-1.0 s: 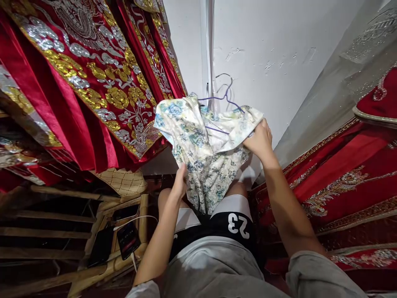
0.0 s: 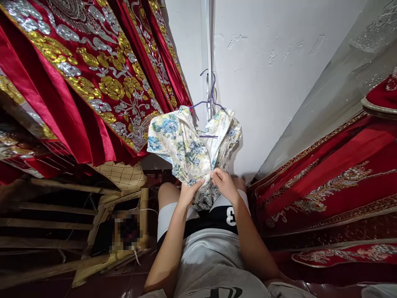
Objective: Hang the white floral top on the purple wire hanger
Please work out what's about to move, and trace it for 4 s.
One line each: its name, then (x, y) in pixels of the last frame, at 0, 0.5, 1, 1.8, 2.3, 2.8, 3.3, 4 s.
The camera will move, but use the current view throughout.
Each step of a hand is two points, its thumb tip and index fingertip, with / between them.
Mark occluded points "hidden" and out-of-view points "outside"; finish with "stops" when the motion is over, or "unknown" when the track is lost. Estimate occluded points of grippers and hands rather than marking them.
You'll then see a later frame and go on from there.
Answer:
white floral top: (197, 153) (207, 151) (206, 144) (205, 150) (213, 156) (231, 161) (223, 186) (203, 163)
purple wire hanger: (206, 118) (206, 118) (206, 118) (206, 118) (206, 118) (206, 118) (206, 118) (219, 118)
left hand: (202, 178)/(192, 166) (210, 177)/(210, 179) (209, 178)/(214, 179) (150, 129)/(150, 131) (184, 157)/(185, 161) (226, 176)/(231, 170) (209, 184)/(202, 187) (174, 145)/(166, 148)
right hand: (211, 173)/(215, 181) (209, 172)/(210, 180) (215, 117)/(214, 126) (211, 164)/(213, 172) (209, 178)/(214, 186) unknown

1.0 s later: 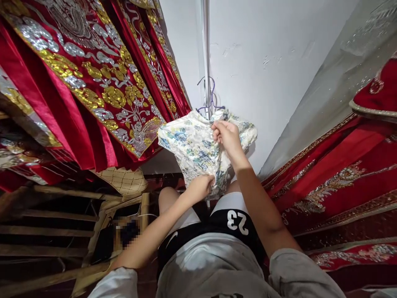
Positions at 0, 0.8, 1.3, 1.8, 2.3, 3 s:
white floral top: (205, 149) (204, 155) (213, 161) (230, 164) (223, 190) (203, 168)
purple wire hanger: (208, 116) (208, 116) (208, 116) (208, 116) (208, 116) (217, 124)
left hand: (209, 182)/(214, 183) (150, 135)/(151, 138) (184, 162)/(185, 166) (225, 179)/(229, 174) (209, 188)/(202, 192) (173, 151)/(166, 154)
right hand: (212, 123)/(212, 131) (210, 168)/(212, 176) (209, 182)/(214, 190) unknown

